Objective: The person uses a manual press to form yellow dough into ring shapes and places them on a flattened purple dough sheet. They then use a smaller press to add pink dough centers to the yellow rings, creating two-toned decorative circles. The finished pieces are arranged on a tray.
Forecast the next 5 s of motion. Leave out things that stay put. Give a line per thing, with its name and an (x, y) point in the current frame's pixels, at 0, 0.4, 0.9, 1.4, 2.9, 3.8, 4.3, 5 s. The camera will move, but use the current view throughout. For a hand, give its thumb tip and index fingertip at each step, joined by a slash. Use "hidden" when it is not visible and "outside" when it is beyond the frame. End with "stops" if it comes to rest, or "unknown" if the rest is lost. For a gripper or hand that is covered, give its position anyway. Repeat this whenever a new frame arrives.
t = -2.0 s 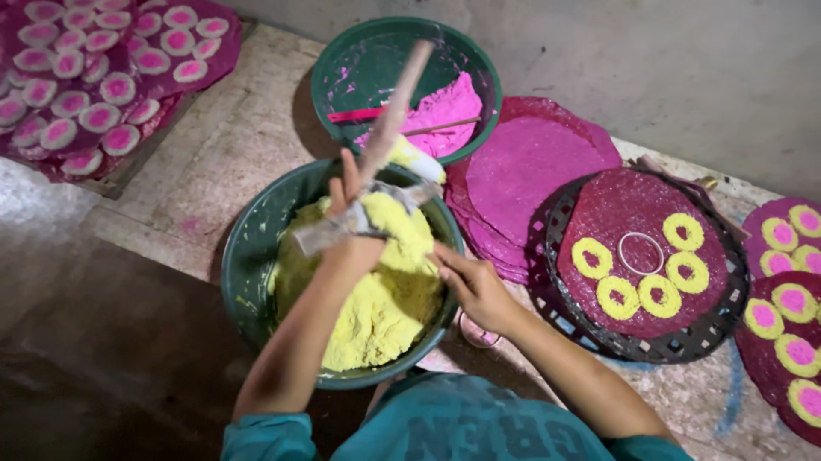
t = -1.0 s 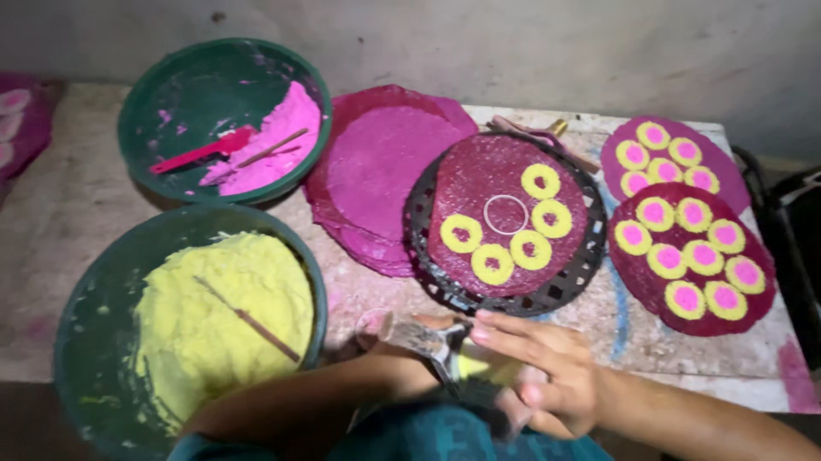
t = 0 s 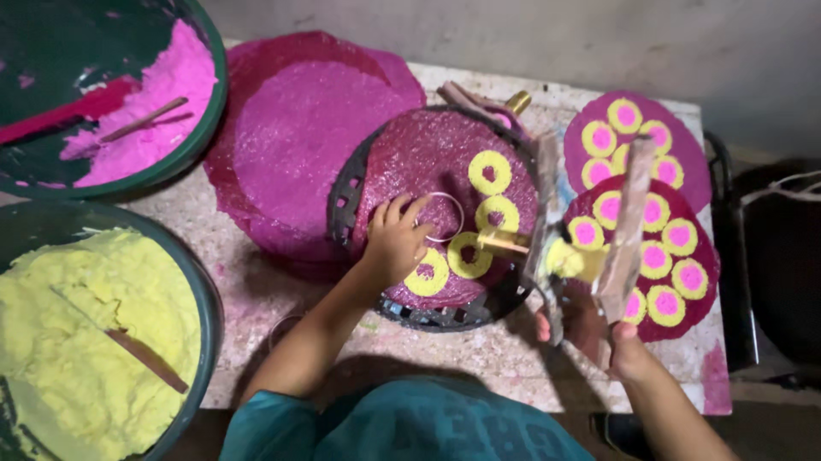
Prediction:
wooden dough press with brass barrel and yellow dough: (580, 256) (620, 276) (645, 288) (628, 270) (721, 231) (497, 246) (492, 244) (449, 238)
black basket tray with purple sheet and yellow rings: (439, 215) (439, 215) (446, 204) (445, 209) (464, 249) (445, 265) stops
white plastic ring: (439, 216) (459, 223) stops
left hand: (426, 246)/(434, 219) (363, 294)/(371, 276) (362, 245)/(385, 229) (370, 282)/(371, 260) (372, 307)/(381, 292) (402, 174)/(427, 163) (401, 188)/(410, 158) (365, 178)/(381, 177)
right hand: (633, 330)/(544, 294) (639, 353)/(556, 289) (603, 349)/(588, 306) (559, 298)/(584, 277) (703, 300)/(698, 260) (553, 277)/(537, 301) (549, 265)/(523, 296) (492, 254)/(502, 298)

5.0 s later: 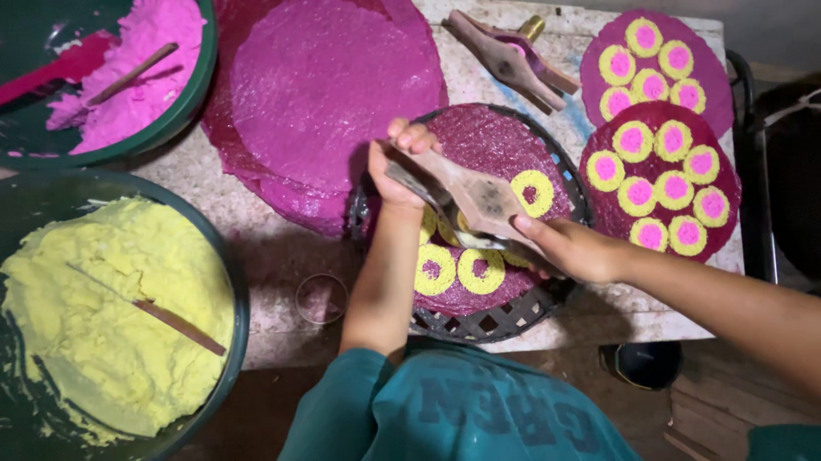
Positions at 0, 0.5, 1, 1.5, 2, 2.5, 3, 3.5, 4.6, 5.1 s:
wooden dough press with brass barrel and yellow dough: (475, 202) (473, 178) (529, 199) (672, 240) (688, 242) (622, 227) (623, 236) (595, 237) (449, 214) (442, 225)
black basket tray with purple sheet and yellow rings: (470, 233) (470, 233) (470, 233) (470, 233) (484, 220) (481, 211) (474, 205) stops
white plastic ring: (487, 218) (487, 218) (487, 218) (482, 217) (432, 146) (432, 146) (418, 226) (440, 237) (429, 244) (429, 244)
left hand: (378, 140)/(395, 138) (386, 107)/(403, 112) (448, 147)/(463, 128) (470, 247)/(477, 165) (376, 174)/(380, 149) (418, 281)/(379, 232) (427, 255)/(402, 188) (451, 264)/(428, 196) (355, 162)/(369, 177) (350, 164)/(367, 181)
right hand: (523, 218)/(530, 261) (518, 203)/(527, 230) (586, 218)/(577, 260) (706, 306)/(618, 277) (712, 306)/(623, 277) (656, 282)/(580, 258) (651, 296)/(580, 268) (621, 293)/(558, 277) (483, 228)/(504, 242) (480, 233)/(500, 259)

